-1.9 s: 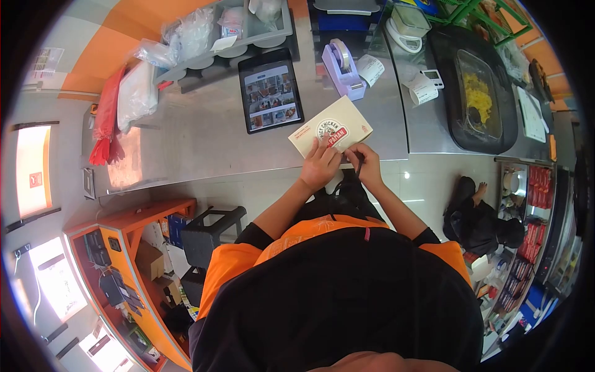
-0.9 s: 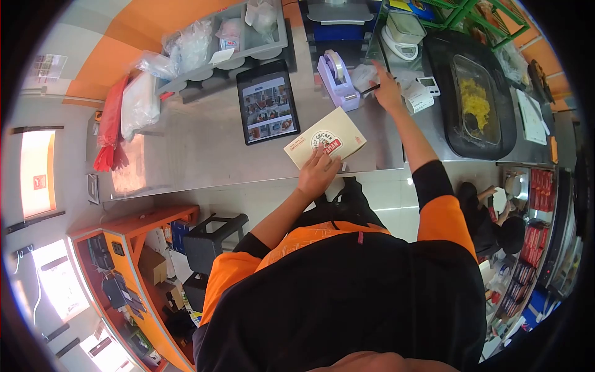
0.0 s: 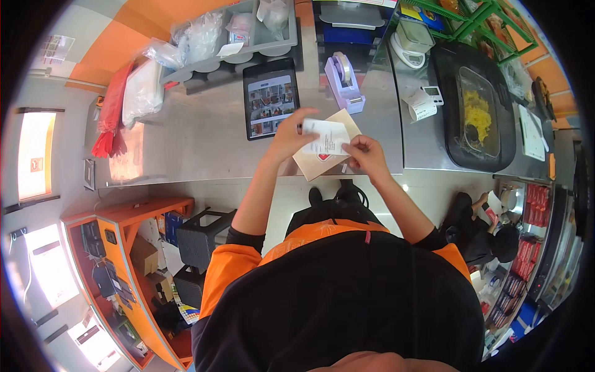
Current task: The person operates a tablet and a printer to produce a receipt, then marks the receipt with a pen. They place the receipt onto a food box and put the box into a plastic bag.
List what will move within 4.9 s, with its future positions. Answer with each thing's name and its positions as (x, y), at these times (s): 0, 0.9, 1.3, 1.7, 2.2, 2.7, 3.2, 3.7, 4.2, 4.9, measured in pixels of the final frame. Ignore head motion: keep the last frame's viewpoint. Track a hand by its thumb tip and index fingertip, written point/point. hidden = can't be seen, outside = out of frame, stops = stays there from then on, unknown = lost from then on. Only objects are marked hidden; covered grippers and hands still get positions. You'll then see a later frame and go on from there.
cream and red food box: (325, 149) (326, 143) (324, 143) (325, 141) (328, 142) (335, 142) (244, 149) (175, 146) stops
black pen: hidden (365, 114) (364, 129) (314, 135) (339, 134) (398, 114) (300, 88) (196, 95) hidden hidden
white printed receipt: (324, 138) (328, 148) (327, 147) (328, 153) (332, 151) (333, 152) (239, 160) (167, 152) stops
left hand: (316, 139)/(318, 114) (326, 158)/(326, 143) (326, 156)/(326, 141) (326, 157)/(324, 144) (324, 156)/(320, 134) (330, 174)/(320, 138) (247, 187)/(221, 153) (167, 173)/(154, 146) (136, 146)/(126, 130) (142, 119)/(138, 110)
right hand: (345, 150)/(346, 150) (358, 113)/(357, 110) (357, 117)/(357, 115) (320, 130)/(319, 123) (332, 127)/(340, 115) (396, 132)/(398, 128) (299, 100)/(298, 93) (184, 102)/(182, 97) (140, 100)/(139, 97) (142, 100)/(143, 99)

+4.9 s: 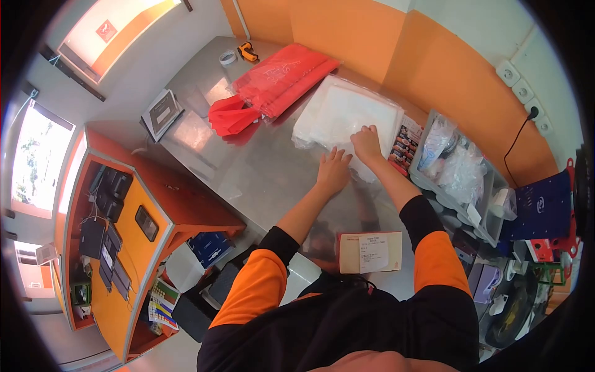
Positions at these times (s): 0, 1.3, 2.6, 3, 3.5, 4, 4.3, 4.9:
clear plastic bag: (346, 141) (304, 216) (315, 259) (403, 257) (416, 364) outside outside outside
left hand: (349, 173)/(350, 155) (272, 234)/(271, 228) (312, 249)/(312, 252) (383, 269)/(383, 268) (411, 354)/(409, 347) outside outside outside
right hand: (354, 143)/(356, 143) (340, 204)/(350, 183) (322, 251)/(326, 246) (430, 251)/(433, 254) outside outside outside outside

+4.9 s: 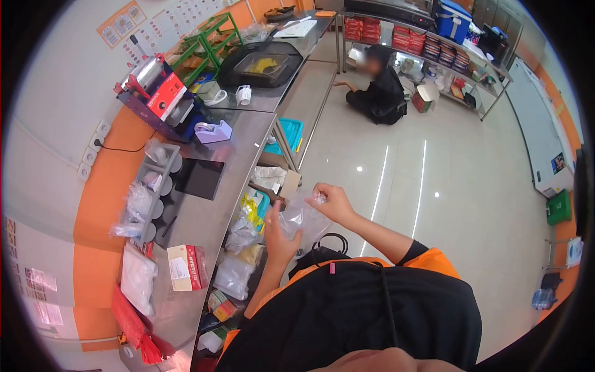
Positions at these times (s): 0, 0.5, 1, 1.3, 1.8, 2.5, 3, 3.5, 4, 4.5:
clear plastic bag: (302, 219) (309, 205) (300, 203) (299, 202) (288, 207) (291, 214) (287, 224) (262, 234) (283, 230) (285, 223)
left hand: (296, 224)/(280, 205) (297, 223)/(280, 201) (288, 213)/(289, 209) (271, 214)/(268, 214) (267, 208)/(276, 216) (257, 212)/(257, 214) (257, 211)/(258, 211) (228, 232)/(230, 227) (257, 217)/(258, 217) (271, 220)/(259, 213)
right hand: (307, 200)/(317, 198) (341, 182)/(338, 177) (324, 201)/(318, 187) (346, 172)/(345, 170) (307, 187)/(315, 167) (305, 176)/(316, 178) (296, 189)/(305, 191) (304, 227)/(310, 228) (299, 210)/(295, 209) (304, 200)/(296, 196)

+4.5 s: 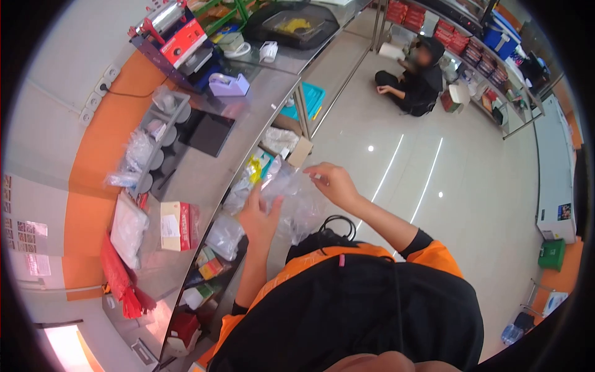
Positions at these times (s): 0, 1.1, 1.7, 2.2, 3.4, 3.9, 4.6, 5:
cream and red food box: (178, 226) (178, 226) (174, 220) (160, 248) (166, 219) (176, 228) (166, 219) (150, 204)
white printed receipt: (170, 226) (170, 226) (165, 219) (139, 241) (157, 219) (157, 216) (156, 213) hidden
clear plastic bag: (290, 203) (194, 276) (129, 290) (122, 252) (143, 241) (154, 247) (146, 224) (137, 216)
left hand: (276, 196)/(263, 185) (179, 298)/(174, 293) (113, 294)/(114, 299) (111, 248)/(108, 252) (155, 231)/(148, 233) (156, 216)/(151, 217) (166, 231)/(164, 235) (165, 228)/(165, 234)
right hand: (316, 181)/(309, 175) (214, 236)/(204, 245) (177, 222)/(151, 222) (138, 253)/(132, 242) (158, 225)/(152, 206) (168, 235)/(157, 219) (152, 223)/(154, 205) (131, 194)/(129, 204)

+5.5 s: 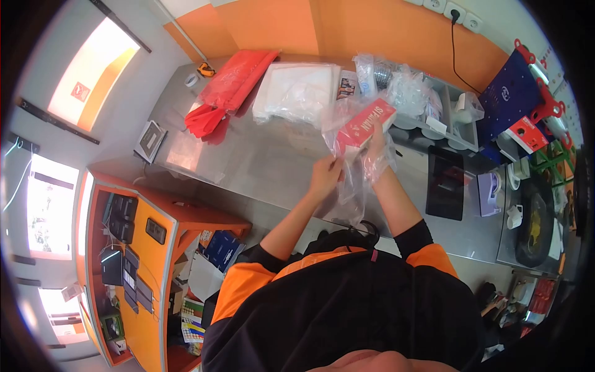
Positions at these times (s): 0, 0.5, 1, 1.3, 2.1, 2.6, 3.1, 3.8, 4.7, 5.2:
cream and red food box: (363, 127) (374, 131) (384, 135) (389, 138) (382, 142) (376, 143) (378, 148) (372, 134) (365, 145) (347, 176)
clear plastic bag: (355, 151) (370, 155) (377, 155) (377, 153) (382, 162) (375, 161) (375, 163) (371, 146) (375, 154) (352, 183)
left hand: (341, 158)/(340, 167) (367, 209)/(353, 192) (360, 198)/(357, 203) (349, 144)/(348, 153) (354, 169)/(358, 179) (369, 177)/(362, 181) (383, 187)/(376, 187) (357, 167)/(355, 154) (378, 167)/(379, 162) (313, 148)/(315, 155)

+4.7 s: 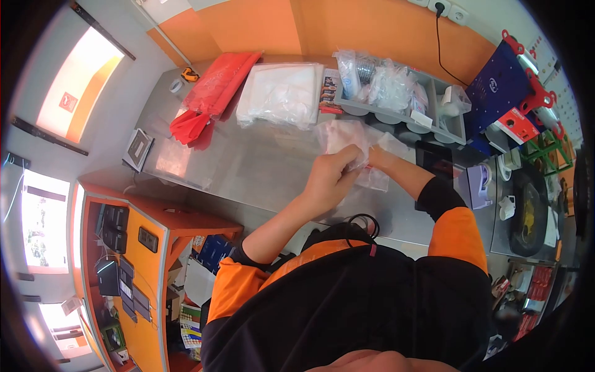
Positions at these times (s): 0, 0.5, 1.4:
cream and red food box: (349, 144) (332, 176) (323, 183)
clear plastic bag: (358, 153) (335, 184) (334, 188)
left hand: (359, 169)/(359, 163) (292, 153)/(294, 160) (291, 179)/(290, 170)
right hand: (343, 161)/(334, 133) (331, 198)/(317, 176) (316, 203)/(303, 181)

